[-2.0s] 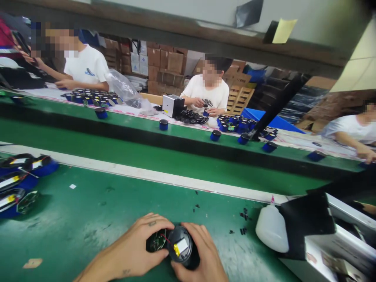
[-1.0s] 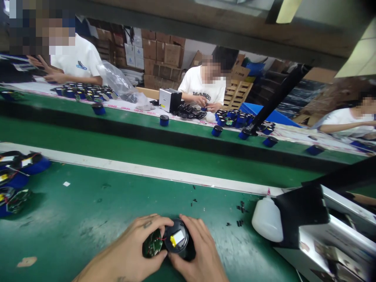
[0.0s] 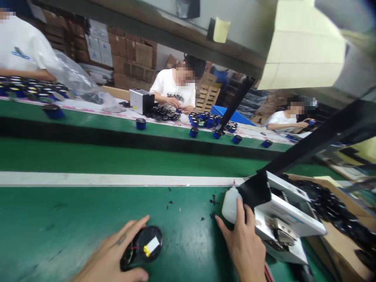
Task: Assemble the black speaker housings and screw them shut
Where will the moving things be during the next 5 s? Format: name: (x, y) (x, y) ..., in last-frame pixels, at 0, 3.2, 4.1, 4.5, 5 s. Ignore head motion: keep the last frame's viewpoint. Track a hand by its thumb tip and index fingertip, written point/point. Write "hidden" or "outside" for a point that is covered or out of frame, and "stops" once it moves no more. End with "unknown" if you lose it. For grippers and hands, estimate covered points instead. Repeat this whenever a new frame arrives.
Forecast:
open speaker housing with battery: (149, 244) (148, 241) (139, 249) (140, 248) (141, 246)
green circuit board with gray backing: hidden hidden (117, 248) (121, 246) (124, 240)
white glue bottle with pink tip: (232, 204) (232, 237) (230, 233) stops
left hand: (131, 265)/(143, 222) (129, 257)/(144, 219) (119, 253)/(131, 222) (123, 262)/(133, 225) (118, 260)/(126, 218)
right hand: (223, 213)/(238, 201) (224, 234)/(239, 245) (139, 250)/(126, 240) (138, 242)/(128, 247) (142, 239)/(133, 243)

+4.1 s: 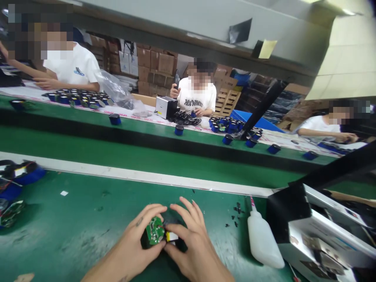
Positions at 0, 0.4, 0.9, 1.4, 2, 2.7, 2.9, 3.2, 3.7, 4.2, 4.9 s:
open speaker housing with battery: (173, 237) (173, 236) (174, 234) (168, 233) (167, 234) (168, 231) (164, 229) (154, 234) (144, 243) (144, 253) (145, 249)
green circuit board with gray backing: (154, 231) (157, 231) (160, 226) (160, 222) (155, 229) (162, 242) (159, 242) (155, 251) (157, 258) (163, 263) (163, 245)
left hand: (155, 236)/(166, 211) (159, 245)/(167, 214) (156, 241)/(161, 207) (157, 221)/(164, 217) (143, 229)/(157, 216) (157, 233)/(153, 237) (157, 231)/(153, 240) (153, 239)/(149, 249) (149, 255)/(144, 252) (152, 258)/(151, 259) (150, 241)/(157, 242)
right hand: (172, 237)/(162, 226) (170, 230)/(163, 233) (174, 228)/(167, 230) (172, 229)/(166, 228) (163, 232)/(157, 227) (174, 236)/(160, 234) (175, 234)/(162, 235) (173, 235)/(160, 236) (167, 234)/(154, 238) (163, 232)/(156, 237) (170, 238)/(166, 247)

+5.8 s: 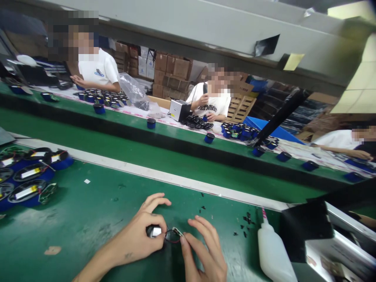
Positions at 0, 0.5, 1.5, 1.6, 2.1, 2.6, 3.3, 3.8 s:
open speaker housing with battery: (155, 235) (164, 249) stops
green circuit board with gray backing: (178, 233) (170, 237) (170, 221) (170, 221) (173, 227) (176, 229) (172, 235) (171, 237)
small black plastic piece: hidden hidden (229, 230) (223, 230) (199, 234) (186, 241) (179, 250) (174, 257)
left hand: (157, 236)/(164, 241) (165, 224)/(173, 218) (171, 213)/(170, 211) (171, 214)/(170, 214) (175, 219)/(175, 219) (177, 222)/(175, 222) (174, 230)/(173, 226) (171, 234)/(176, 225)
right hand: (188, 238)/(181, 238) (183, 239)/(176, 237) (228, 230)/(226, 233) (222, 230)/(220, 233) (201, 238)/(200, 234) (186, 245)/(187, 245) unknown

